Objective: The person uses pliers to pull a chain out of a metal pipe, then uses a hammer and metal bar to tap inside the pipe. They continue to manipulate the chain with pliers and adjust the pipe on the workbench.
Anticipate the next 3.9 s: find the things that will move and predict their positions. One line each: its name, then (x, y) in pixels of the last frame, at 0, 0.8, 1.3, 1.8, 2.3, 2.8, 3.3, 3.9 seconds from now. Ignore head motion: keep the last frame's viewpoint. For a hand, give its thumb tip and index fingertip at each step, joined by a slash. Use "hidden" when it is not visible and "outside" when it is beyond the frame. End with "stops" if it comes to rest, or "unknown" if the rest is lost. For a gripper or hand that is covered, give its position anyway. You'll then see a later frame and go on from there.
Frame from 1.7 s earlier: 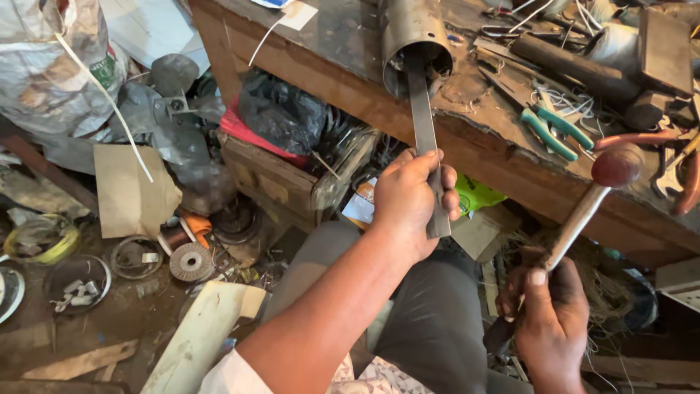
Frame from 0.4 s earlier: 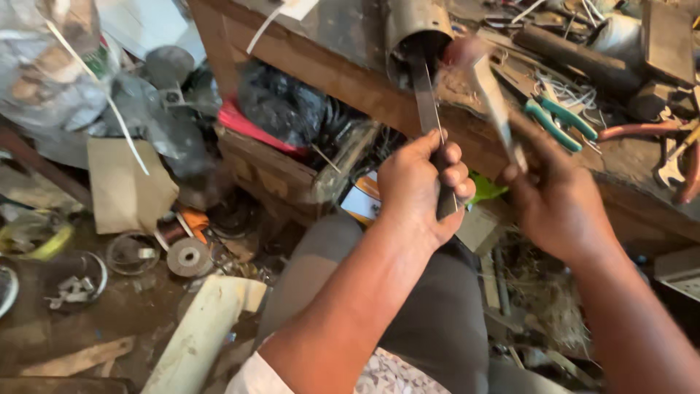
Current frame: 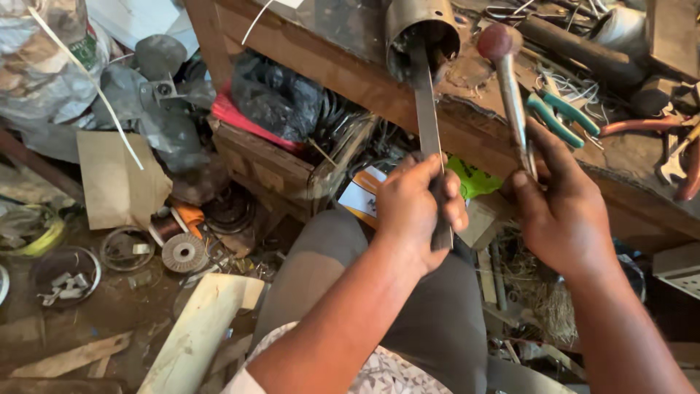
steel cylindrical pipe: (421, 26) (421, 26) (421, 26) (421, 26) (421, 26) (421, 26) (411, 19) (402, 20)
flat metal bar: (430, 140) (437, 116) (432, 109) (433, 121) (445, 166) (454, 171) (443, 121) (427, 125)
red-faced hammer with steel handle: (522, 142) (520, 155) (497, 132) (494, 137) (539, 155) (548, 204) (541, 186) (477, 125)
left hand: (436, 156)/(441, 160) (446, 120)/(449, 129) (435, 101)/(438, 112) (434, 123)/(440, 132) (447, 186)/(451, 194) (454, 191)/(463, 204) (444, 120)/(456, 141) (426, 119)/(435, 133)
right hand: (517, 180)/(526, 130) (518, 189)/(526, 137) (506, 155)/(505, 100) (504, 161)/(501, 111) (538, 190)/(546, 138) (546, 239)/(555, 187) (542, 225)/(550, 170) (501, 159)/(482, 106)

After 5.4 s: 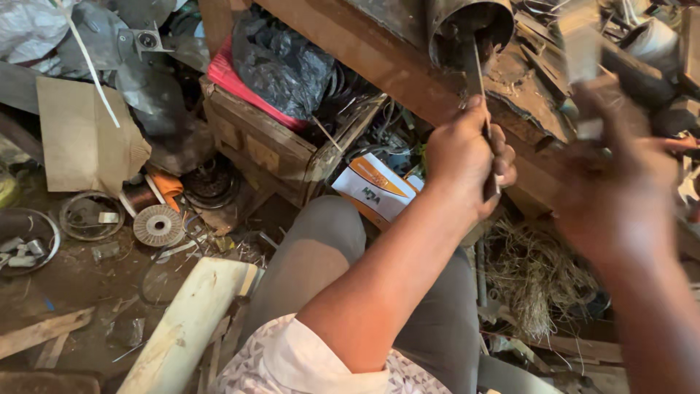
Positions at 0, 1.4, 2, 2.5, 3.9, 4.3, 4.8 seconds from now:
steel cylindrical pipe: (468, 24) (468, 24) (462, 2) outside stops
flat metal bar: (479, 104) (523, 181) (536, 162) (525, 126) (482, 108) (489, 103) (486, 95)
red-faced hammer with steel handle: (588, 109) (604, 237) (559, 243) (556, 240) (538, 166) (544, 190) (591, 160)
left hand: (477, 102)/(485, 128) (513, 201)/(519, 230) (507, 176)/(510, 190) (495, 132)/(495, 144) (467, 84)/(474, 100) (459, 96)/(465, 110) (471, 83)/(469, 111)
right hand: (575, 159)/(578, 97) (599, 277)/(625, 223) (556, 284)/(573, 233) (554, 277)/(566, 229) (541, 190)/(556, 133) (540, 223)/(554, 172) (588, 191)/(603, 134)

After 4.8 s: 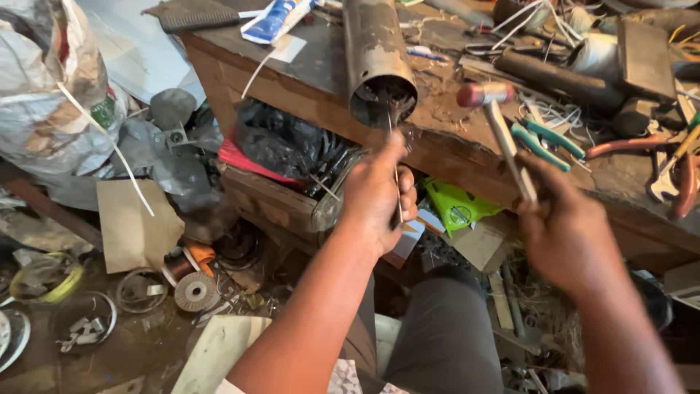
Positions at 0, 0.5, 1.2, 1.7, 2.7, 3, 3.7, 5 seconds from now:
steel cylindrical pipe: (376, 49) (376, 49) (376, 49) (376, 49) (376, 49) (372, 53) (392, 56) (391, 43)
flat metal bar: (393, 153) (394, 172) (576, 128) (538, 81) (523, 71) stops
red-faced hammer with steel handle: (522, 181) (523, 118) (534, 107) stops
teal-handled long-nose pliers: (527, 131) (527, 131) (527, 131) (527, 131) (527, 131) (527, 131) (594, 185) (473, 242)
left hand: (394, 140)/(401, 160) (409, 177)/(404, 192) (433, 234)/(417, 210) (432, 168)/(407, 109) (364, 6)/outside (408, 3)/outside (435, 34)/(422, 24) (419, 125)/(381, 115)
right hand: (524, 209)/(524, 158) (525, 133)/(515, 102) (546, 151)/(547, 167) (533, 105)/(557, 82) (601, 173)/(618, 133) (551, 148)/(565, 128) (588, 182)/(567, 167) (476, 286)/(474, 244)

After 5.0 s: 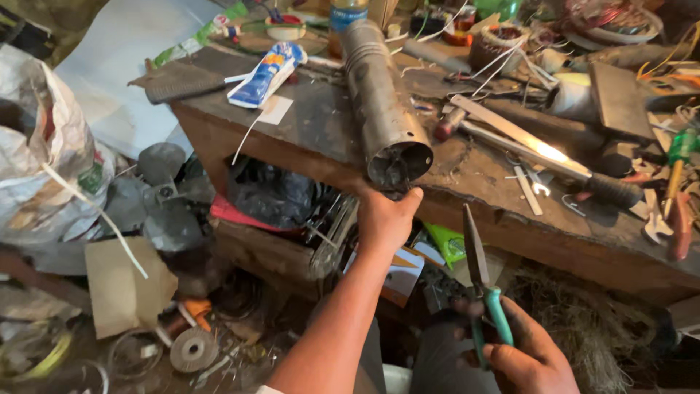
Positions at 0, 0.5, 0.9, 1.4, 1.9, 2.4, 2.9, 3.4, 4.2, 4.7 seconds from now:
steel cylindrical pipe: (382, 101) (382, 101) (382, 101) (393, 92) (392, 95) (394, 100) stops
teal-handled long-nose pliers: (486, 293) (472, 305) (474, 286) (433, 191) (415, 179) (410, 178) (411, 174) (439, 192) (415, 182) (408, 177)
dark tangled chain: (394, 181) (401, 181) (420, 176) hidden hidden hidden hidden (413, 198) (381, 218) (381, 218)
left hand: (423, 186)/(382, 173) (419, 200)/(392, 197) (386, 121)/(362, 141) (444, 91)/(431, 94) (446, 95)/(431, 100) (440, 98)/(430, 103) (432, 107)/(424, 97) (426, 108)/(423, 108) (426, 106)/(420, 104) (423, 104)/(418, 98)
right hand: (495, 350)/(487, 298) (487, 359)/(476, 310) (483, 344)/(485, 294) (444, 236)/(447, 215) (420, 224)/(432, 206) (415, 223)/(425, 211) (414, 215)/(423, 199) (449, 236)/(454, 223) (425, 222)/(435, 209) (413, 222)/(430, 201)

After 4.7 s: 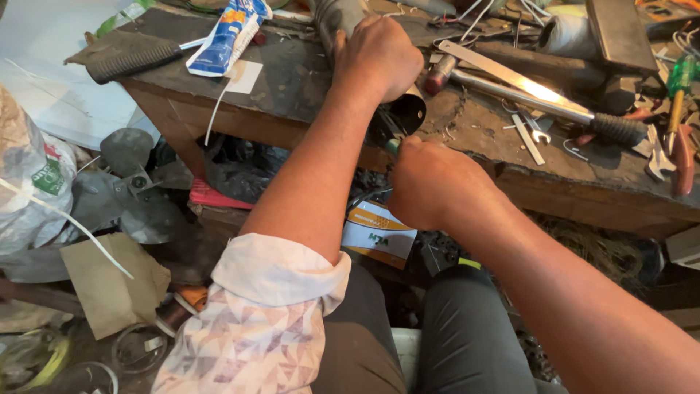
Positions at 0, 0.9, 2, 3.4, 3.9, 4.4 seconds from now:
steel cylindrical pipe: (369, 55) (366, 54) (375, 63) (386, 71) (381, 73) (377, 75)
teal-handled long-nose pliers: (394, 142) (414, 147) (405, 143) (403, 143) (391, 141) (406, 143)
dark tangled chain: (366, 195) (388, 177) (385, 184) (383, 188) (387, 178) (391, 169)
right hand: (405, 194)/(421, 167) (438, 199)/(446, 179) (422, 187)/(426, 167) (422, 195)/(431, 192) (408, 190)/(420, 180) (430, 182)/(425, 178)

